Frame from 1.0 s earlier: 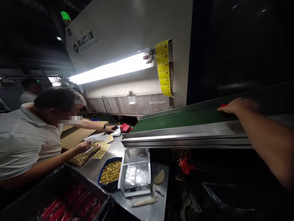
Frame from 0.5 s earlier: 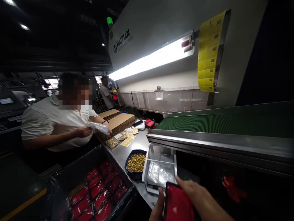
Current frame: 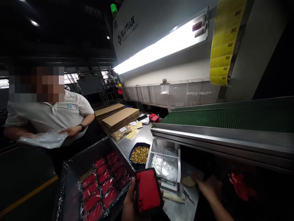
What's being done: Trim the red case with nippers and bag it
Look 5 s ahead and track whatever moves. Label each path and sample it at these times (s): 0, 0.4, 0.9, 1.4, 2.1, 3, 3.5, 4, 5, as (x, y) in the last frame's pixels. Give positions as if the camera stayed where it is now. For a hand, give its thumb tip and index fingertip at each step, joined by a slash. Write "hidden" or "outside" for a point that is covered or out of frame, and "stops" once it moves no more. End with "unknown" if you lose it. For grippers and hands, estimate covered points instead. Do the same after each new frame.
red and black plastic case: (148, 191) (139, 187) (144, 195) (155, 219) outside outside outside outside outside
beige wedge-shaped pad: (189, 181) (200, 182) (196, 184) (178, 220) outside outside (197, 185) (185, 172) (185, 172)
left hand: (135, 177)/(152, 177) (125, 177)/(142, 174) (130, 183)/(144, 175) (142, 197)/(151, 185) (152, 205)/(161, 195) (155, 197)/(171, 205) (148, 198)/(167, 200) outside/(161, 200) outside/(171, 208)
right hand: (192, 171)/(208, 174) (201, 176)/(204, 186) (192, 185)/(194, 179) outside/(164, 218) outside outside (193, 182)/(197, 184) (189, 174)/(190, 171) (188, 216)/outside

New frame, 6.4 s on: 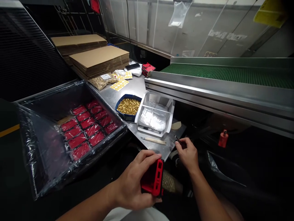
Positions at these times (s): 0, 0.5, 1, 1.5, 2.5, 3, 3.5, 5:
red and black plastic case: (154, 178) (160, 184) (160, 191) (160, 192) (162, 192) (161, 192) (161, 192) (159, 188)
small metal nippers: (179, 142) (188, 162) (187, 176) (187, 180) (186, 181) (184, 181) (183, 182) (187, 205)
left hand: (158, 205)/(161, 156) (151, 194)/(168, 163) (150, 199)/(170, 168) (149, 201)/(171, 171) (148, 200)/(172, 169) (148, 200)/(172, 169) (148, 202)/(172, 171) (149, 199)/(171, 167)
right hand: (176, 142)/(178, 142) (189, 164)/(190, 152) (190, 184)/(190, 170) (190, 186)/(190, 175) (190, 194)/(187, 176) (190, 193)/(188, 176) (190, 191)/(187, 180) (191, 210)/(188, 189)

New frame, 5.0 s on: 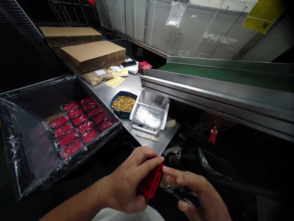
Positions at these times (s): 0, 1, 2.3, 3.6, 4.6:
red and black plastic case: (153, 181) (154, 184) (144, 182) (133, 194) (141, 187)
small metal nippers: (178, 196) (177, 172) (170, 153) (162, 160) (141, 172)
left hand: (142, 192)/(164, 161) (142, 191)/(165, 163) (150, 209)/(151, 166) (141, 166)/(149, 176) (132, 148)/(151, 156)
right hand: (182, 200)/(180, 181) (182, 182)/(180, 169) (169, 156)/(172, 152) (163, 163)/(161, 160) (144, 180)/(141, 175)

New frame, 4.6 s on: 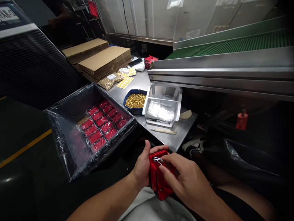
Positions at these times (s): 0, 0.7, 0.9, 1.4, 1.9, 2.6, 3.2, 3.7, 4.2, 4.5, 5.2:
red and black plastic case: (161, 176) (165, 183) (166, 184) (168, 187) (168, 175) (183, 172) (188, 170) (185, 172) (177, 178) (179, 176) (180, 175)
small metal nippers: (158, 161) (161, 160) (162, 162) (164, 162) (182, 185) (193, 148) (197, 140) (194, 147) (183, 151) (185, 152) (191, 153)
left hand: (147, 140)/(168, 147) (153, 141)/(176, 153) (154, 141)/(177, 156) (156, 141)/(180, 158) (150, 141)/(172, 151) (180, 169)/(178, 156) (186, 185)/(180, 163) (180, 169)/(183, 166) (178, 152)/(175, 171) (174, 150)/(178, 168) (179, 158)/(183, 162)
right hand: (163, 168)/(159, 164) (169, 167)/(161, 157) (169, 168)/(161, 157) (176, 166)/(167, 158) (186, 201)/(182, 179) (201, 147)/(188, 151) (202, 139)/(191, 145) (201, 146)/(188, 150) (187, 148)/(180, 153) unknown

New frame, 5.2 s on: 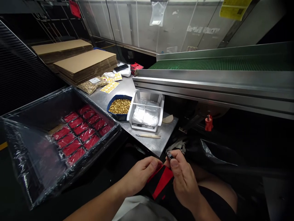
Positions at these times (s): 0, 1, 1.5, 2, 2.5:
red and black plastic case: (161, 179) (160, 176) (155, 166) (154, 172) (145, 181)
small metal nippers: (170, 156) (188, 162) (214, 176) (176, 149) (161, 146)
left hand: (159, 162)/(164, 166) (166, 189)/(163, 155) (158, 188)/(155, 151) (158, 190)/(154, 155) (150, 197)/(150, 165)
right hand: (172, 161)/(167, 163) (193, 168)/(180, 158) (237, 186)/(204, 180) (171, 148)/(174, 146) (159, 147)/(161, 145)

